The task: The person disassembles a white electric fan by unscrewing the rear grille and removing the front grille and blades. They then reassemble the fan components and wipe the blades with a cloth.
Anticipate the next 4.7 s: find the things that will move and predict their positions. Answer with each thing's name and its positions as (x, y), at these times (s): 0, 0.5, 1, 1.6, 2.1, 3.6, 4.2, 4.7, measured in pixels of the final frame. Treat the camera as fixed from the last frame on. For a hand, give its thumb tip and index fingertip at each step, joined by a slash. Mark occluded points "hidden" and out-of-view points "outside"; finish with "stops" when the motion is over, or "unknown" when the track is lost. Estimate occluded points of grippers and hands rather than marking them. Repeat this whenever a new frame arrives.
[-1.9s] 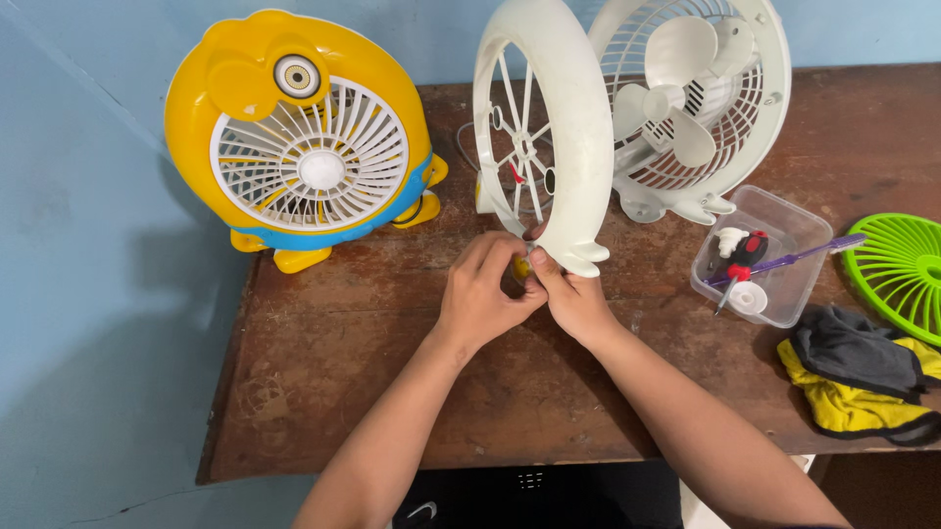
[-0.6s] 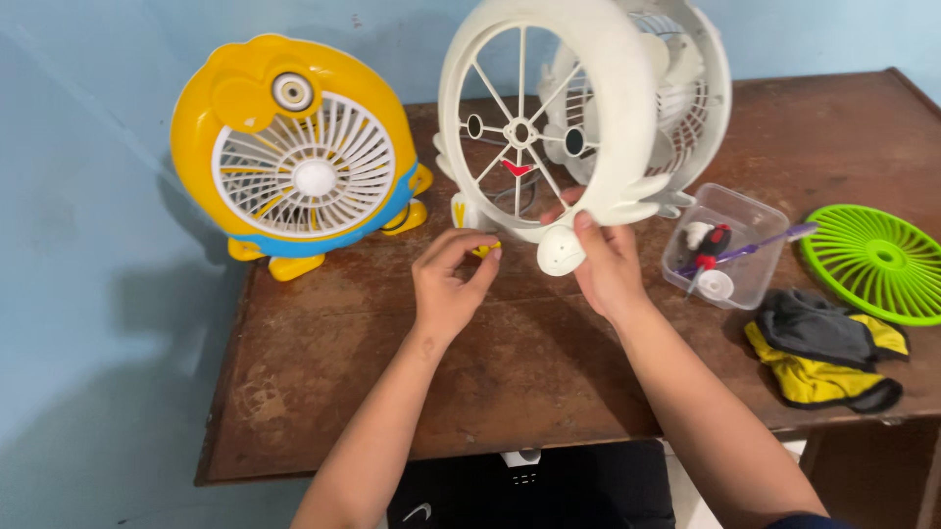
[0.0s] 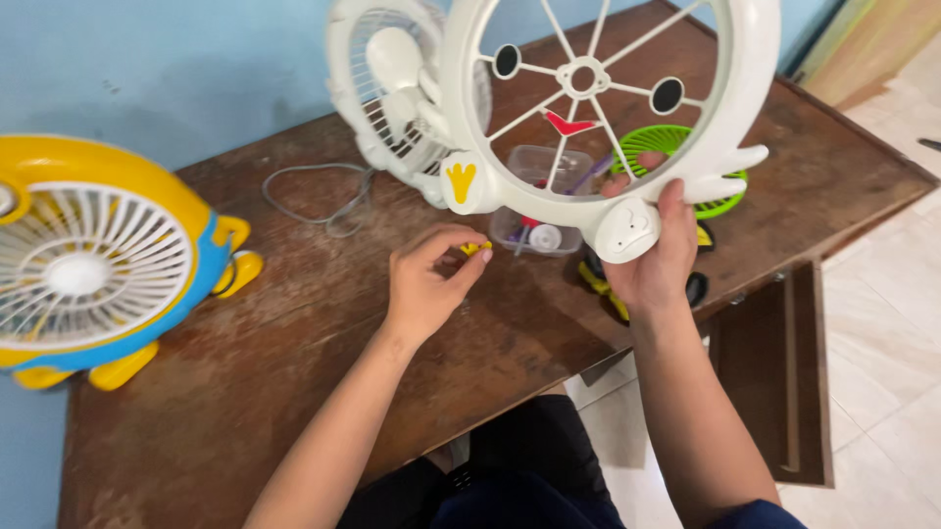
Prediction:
white ring-shaped front fan grille with duck face: (591, 81) (693, 113) (672, 126) (363, 225) (287, 317) (330, 359) stops
small yellow plastic duck foot piece: (473, 248) (522, 231) (562, 217) stops
small yellow plastic duck foot piece: (460, 181) (558, 173) (537, 194) hidden hidden hidden hidden hidden
left hand: (482, 253)/(479, 240) (557, 217)/(552, 198) (513, 194)/(519, 173) (224, 240)/(284, 193) (166, 354)/(180, 288) (245, 261)/(238, 236) (246, 280)/(235, 261) (238, 283)/(231, 265)
right hand: (684, 186)/(647, 160) (751, 216)/(722, 193) (736, 236)/(705, 209) (458, 343)/(456, 306) (406, 404)/(356, 342) (308, 246)/(287, 232) (297, 259)/(285, 239) (296, 254)/(281, 242)

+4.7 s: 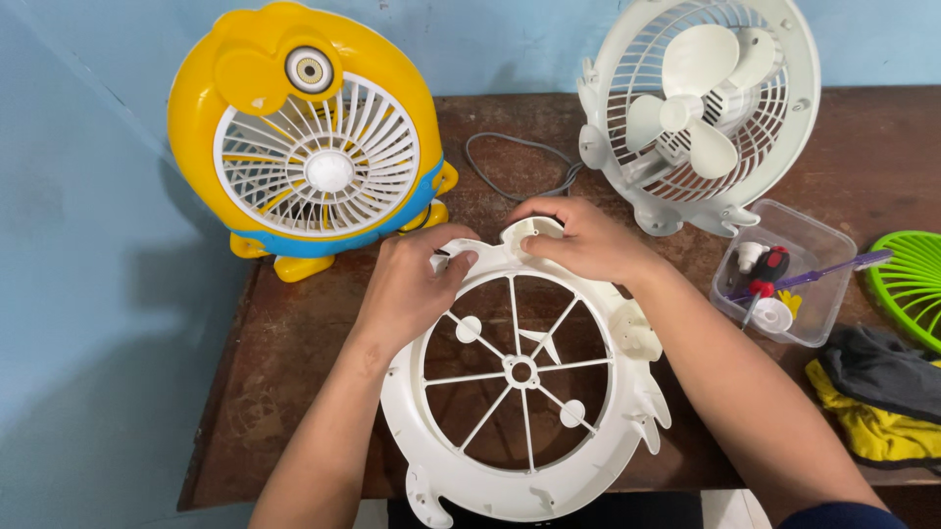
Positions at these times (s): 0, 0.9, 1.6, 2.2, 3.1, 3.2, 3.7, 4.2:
white ring-shaped front fan grille with duck face: (520, 372) (526, 361) (529, 361) (561, 278) (562, 199) (557, 185) (552, 158) (593, 147)
left hand: (473, 257)/(472, 238) (469, 250)/(467, 231) (468, 258)/(467, 237) (424, 222)/(424, 201) (527, 281)/(531, 237) (533, 285)/(532, 237) (543, 289)/(542, 251) (559, 296)/(558, 255)
right hand: (523, 247)/(508, 230) (534, 228)/(517, 209) (525, 229)/(519, 209) (621, 166)/(617, 123) (558, 315)/(570, 254) (558, 310)/(569, 258) (565, 293)/(564, 261) (563, 292)/(574, 266)

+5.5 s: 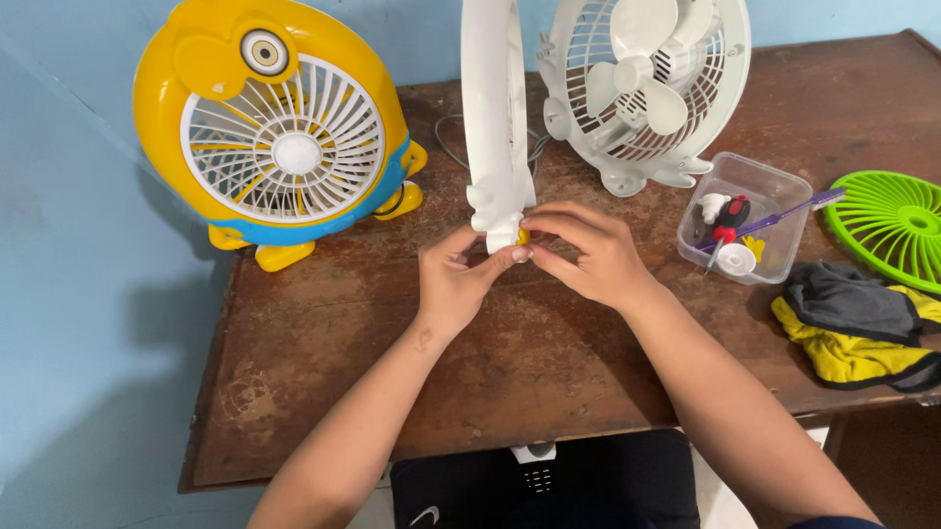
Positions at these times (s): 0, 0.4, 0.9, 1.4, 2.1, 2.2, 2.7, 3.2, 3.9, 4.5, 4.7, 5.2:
white ring-shaped front fan grille with duck face: (497, 110) (497, 112) (497, 116) (478, 110) (489, 105) (494, 106) (477, 104) (495, 109) (506, 111) (530, 103) (536, 104) (573, 109)
small yellow plastic duck foot piece: (523, 235) (526, 233) (526, 234) (518, 229) (520, 236) (521, 236) (516, 231) (525, 240) (533, 243) (539, 246) (553, 251) (599, 266)
left hand: (521, 250)/(513, 225) (523, 247)/(515, 223) (521, 250)/(509, 226) (515, 244)/(508, 223) (515, 248)/(505, 228) (515, 248)/(506, 227) (512, 246)/(503, 224) (522, 254)/(511, 226) (530, 255)/(516, 229) (534, 257)/(519, 229) (541, 258)/(526, 229) (586, 271)/(572, 241)
right hand: (530, 252)/(528, 223) (528, 248)/(529, 222) (525, 254)/(522, 221) (524, 245)/(523, 213) (518, 246)/(523, 230) (520, 247)/(523, 231) (519, 251)/(514, 218) (527, 252)/(531, 225) (531, 257)/(538, 229) (529, 257)/(537, 229) (537, 253)/(543, 234) (584, 270)/(594, 250)

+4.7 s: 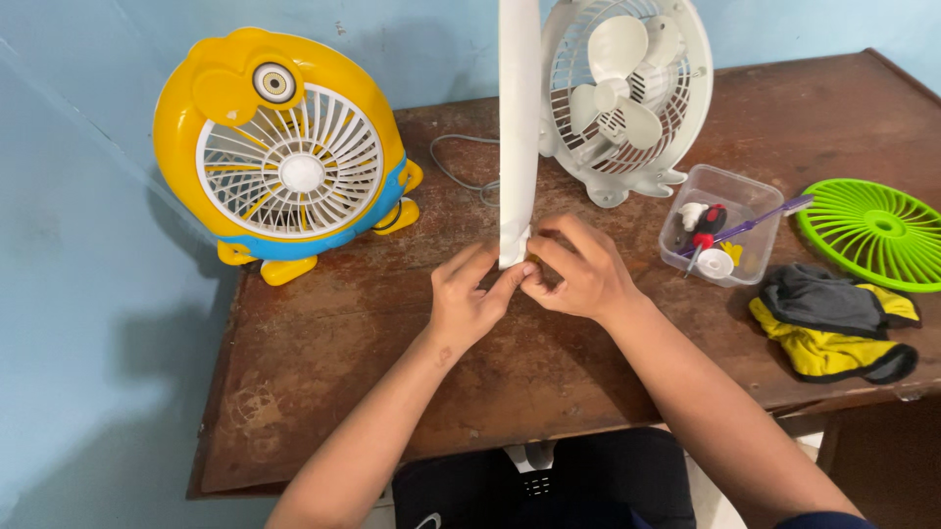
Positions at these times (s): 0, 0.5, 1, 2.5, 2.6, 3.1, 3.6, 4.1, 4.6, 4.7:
white ring-shaped front fan grille with duck face: (519, 125) (541, 117) (710, 105) outside outside outside outside stops
small yellow plastic duck foot piece: (541, 258) (581, 269) (840, 280) hidden hidden hidden hidden hidden hidden hidden
left hand: (530, 264)/(515, 238) (570, 274)/(556, 246) (725, 271)/(710, 232) (876, 217)/(881, 187) (866, 227)/(867, 200) (861, 240)/(841, 197) (770, 228)/(788, 222) (601, 220)/(616, 205) (610, 216)/(608, 182) (602, 222)/(599, 189)
right hand: (526, 261)/(531, 242) (569, 273)/(576, 255) (853, 285)/(868, 273) outside outside outside (852, 249)/(856, 226) (667, 209)/(672, 184) (630, 217)/(632, 191) (624, 218)/(622, 193)

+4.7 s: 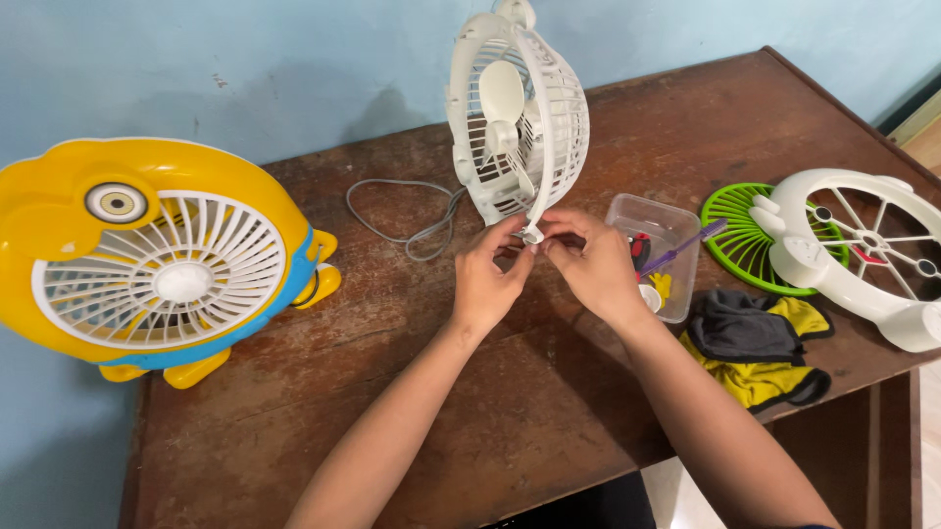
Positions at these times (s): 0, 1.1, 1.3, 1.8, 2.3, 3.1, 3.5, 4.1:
white fan body with blades and rear grille: (518, 122) (519, 146) stops
left hand: (529, 249)/(522, 215) (508, 264)/(507, 254) (507, 264)/(506, 255) (508, 264)/(510, 255) (504, 262)/(512, 254) (507, 261)/(511, 257) (512, 271)/(507, 260) (462, 255)/(473, 242)
right hand: (550, 243)/(545, 216) (537, 259)/(529, 248) (537, 260)/(528, 248) (537, 258)/(528, 249) (538, 259)/(531, 249) (538, 259)/(532, 250) (541, 255)/(535, 244) (539, 264)/(535, 252)

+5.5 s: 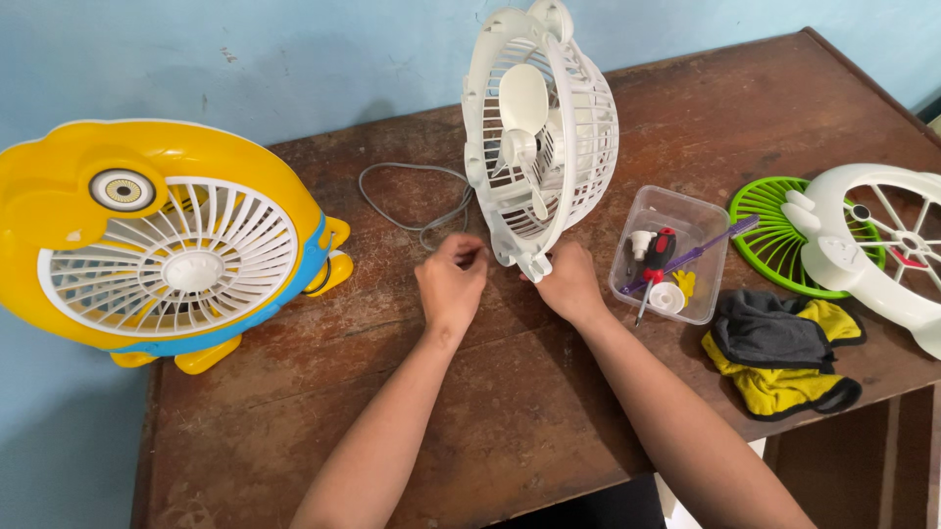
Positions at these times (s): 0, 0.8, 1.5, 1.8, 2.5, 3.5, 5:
white fan body with blades and rear grille: (538, 138) (538, 135) (538, 130) (535, 122) (533, 119) (512, 157) (518, 142)
left hand: (482, 252)/(481, 242) (494, 254)/(501, 238) (496, 267)/(486, 259) (479, 258)/(466, 250) (497, 251)/(489, 242) (485, 297)/(484, 249) (527, 223)/(497, 178)
right hand: (521, 265)/(527, 254) (528, 260)/(524, 258) (517, 271)/(512, 257) (496, 273)/(491, 250) (516, 246)/(507, 235) (547, 282)/(532, 270) (539, 198)/(529, 174)

